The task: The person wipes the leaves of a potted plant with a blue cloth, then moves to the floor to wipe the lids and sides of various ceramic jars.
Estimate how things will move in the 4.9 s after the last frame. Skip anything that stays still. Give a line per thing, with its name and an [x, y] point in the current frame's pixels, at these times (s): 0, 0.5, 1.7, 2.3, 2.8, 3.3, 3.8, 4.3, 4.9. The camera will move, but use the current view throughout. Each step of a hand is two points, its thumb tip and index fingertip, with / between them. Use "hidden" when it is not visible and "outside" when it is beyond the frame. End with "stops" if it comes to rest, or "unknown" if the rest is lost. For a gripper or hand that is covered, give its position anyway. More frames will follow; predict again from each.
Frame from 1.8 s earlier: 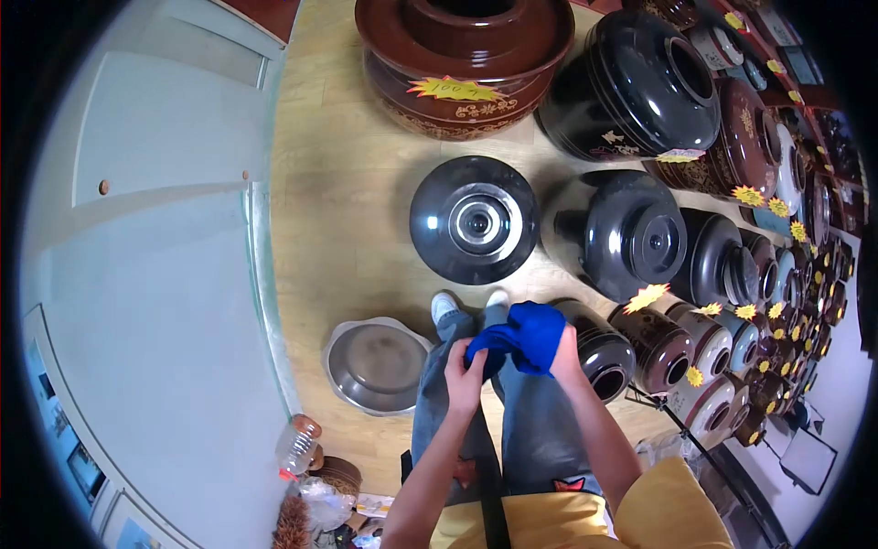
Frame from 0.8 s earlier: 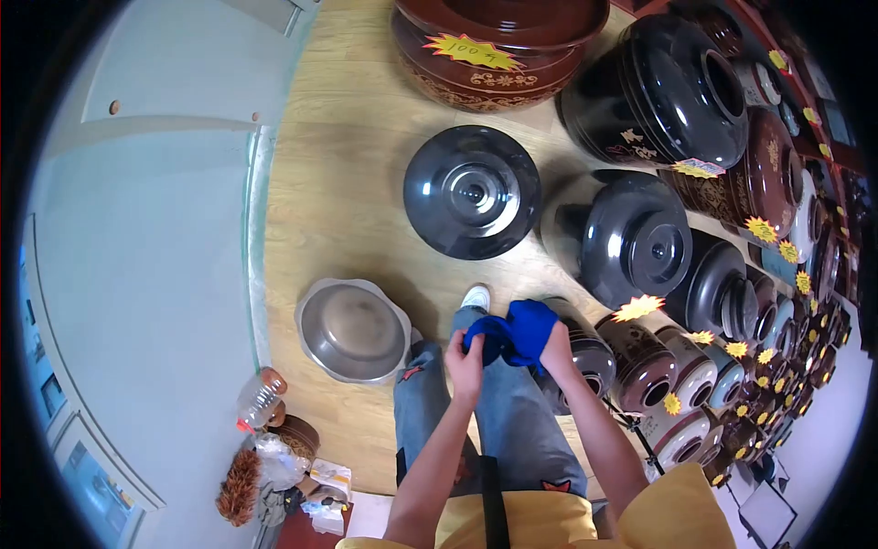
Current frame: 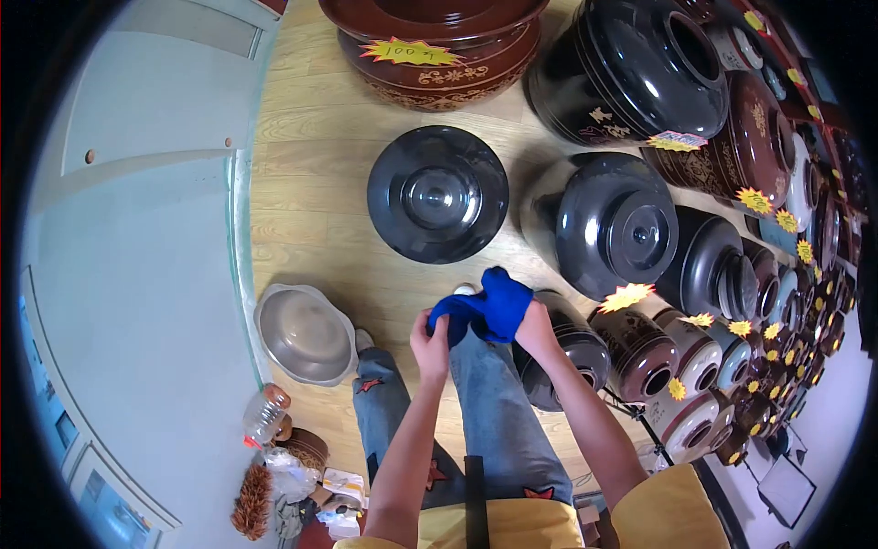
blue cloth: [486, 309] [468, 263] [421, 231] [416, 207] [436, 233] [429, 219] [438, 226] [419, 230] [430, 178]
left hand: [443, 313]/[444, 311] [400, 276]/[398, 272] [392, 194]/[384, 197] [400, 196]/[391, 198] [397, 246]/[384, 233] [398, 193]/[388, 205] [400, 203]/[391, 211] [392, 203]/[378, 217] [414, 205]/[395, 161]
right hand: [496, 307]/[496, 290] [484, 284]/[500, 256] [435, 211]/[449, 227] [422, 228]/[418, 217] [457, 201]/[474, 200] [427, 235]/[416, 212] [461, 222]/[466, 214] [448, 228]/[450, 212] [444, 198]/[450, 152]

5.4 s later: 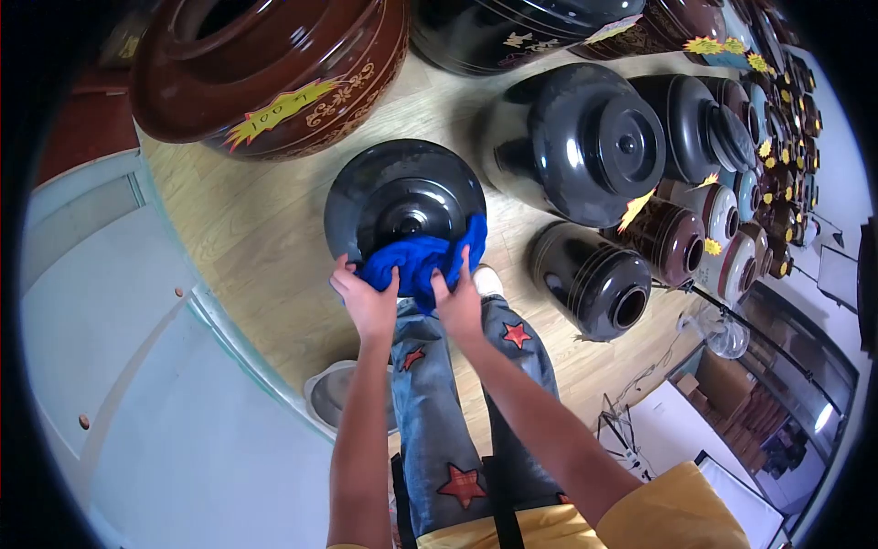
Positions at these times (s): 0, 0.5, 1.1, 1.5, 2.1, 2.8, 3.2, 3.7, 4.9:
blue cloth: [418, 264] [394, 318] [405, 258] [426, 313] [428, 285] [411, 282] [467, 211] [464, 306] [429, 253]
left hand: [392, 269]/[346, 252] [337, 323]/[317, 308] [388, 265]/[349, 245] [406, 344]/[387, 321] [309, 323]/[297, 314] [353, 227]/[324, 201] [400, 279]/[366, 263] [458, 302]/[451, 288] [332, 207]/[341, 195]
right hand: [430, 274]/[463, 248] [450, 320]/[457, 299] [440, 272]/[474, 250] [466, 320]/[467, 298] [545, 269]/[551, 243] [456, 192]/[461, 159] [452, 254]/[454, 228] [474, 324]/[470, 312] [448, 170]/[444, 146]

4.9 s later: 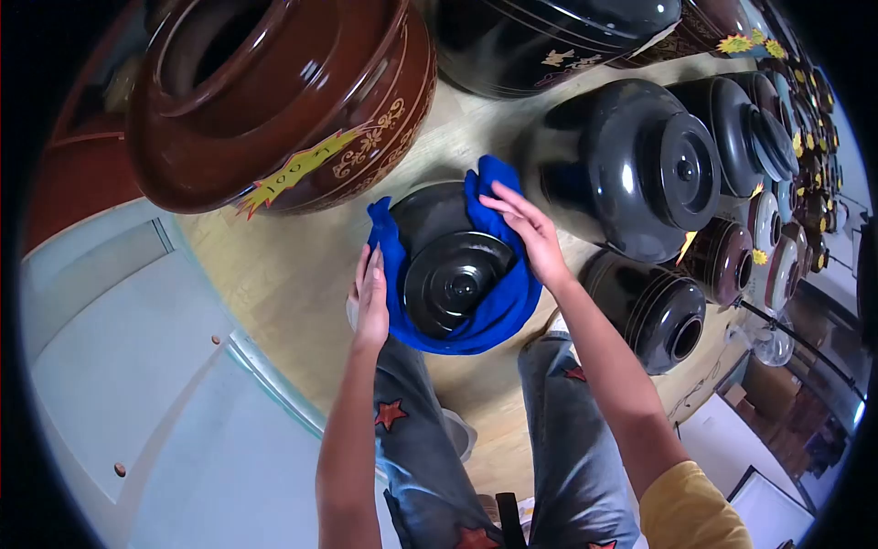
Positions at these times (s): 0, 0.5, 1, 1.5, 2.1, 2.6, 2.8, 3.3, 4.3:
blue cloth: [487, 316] [490, 316] [493, 361] [563, 291] [434, 274] [350, 315] [365, 276] [381, 247] [346, 225]
left hand: [374, 269]/[382, 250] [390, 277]/[390, 261] [454, 359]/[475, 349] [527, 321]/[558, 309] [444, 348]/[471, 327] [308, 385]/[312, 375] [308, 350]/[310, 342] [377, 309]/[373, 304] [238, 367]/[241, 361]
right hand: [502, 220]/[495, 192] [541, 232]/[518, 232] [522, 318]/[551, 313] [561, 228]/[560, 204] [362, 306]/[364, 287] [403, 208]/[418, 189] [490, 189]/[507, 181] [432, 228]/[441, 221] [481, 112]/[472, 100]

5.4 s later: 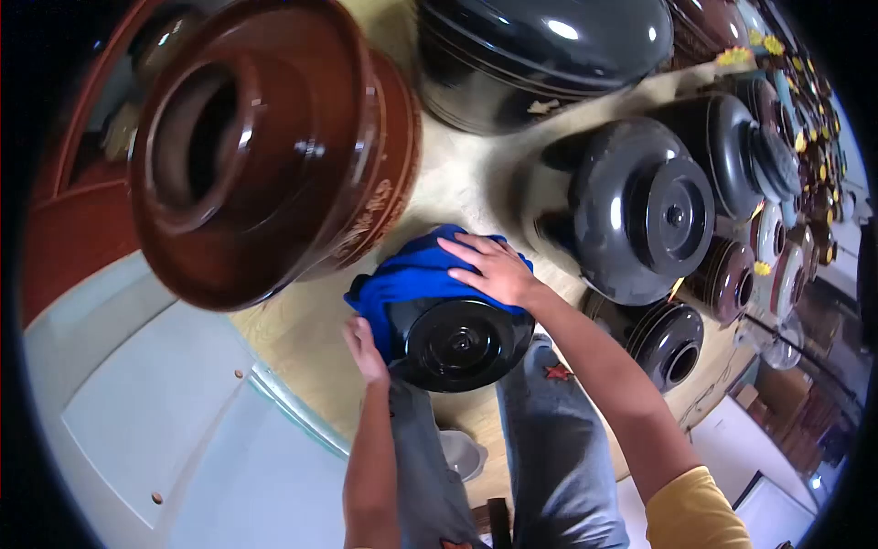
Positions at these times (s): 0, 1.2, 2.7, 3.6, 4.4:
blue cloth: [423, 272] [432, 241] [479, 246] [520, 266] [510, 327]
left hand: [369, 318]/[363, 308] [376, 274]/[389, 284] [434, 242]/[433, 234] [491, 257]/[477, 237] [518, 326]/[513, 304]
right hand: [453, 277]/[444, 242] [445, 229]/[436, 232] [522, 270]/[508, 264] [537, 297]/[527, 286] [491, 365]/[473, 349]

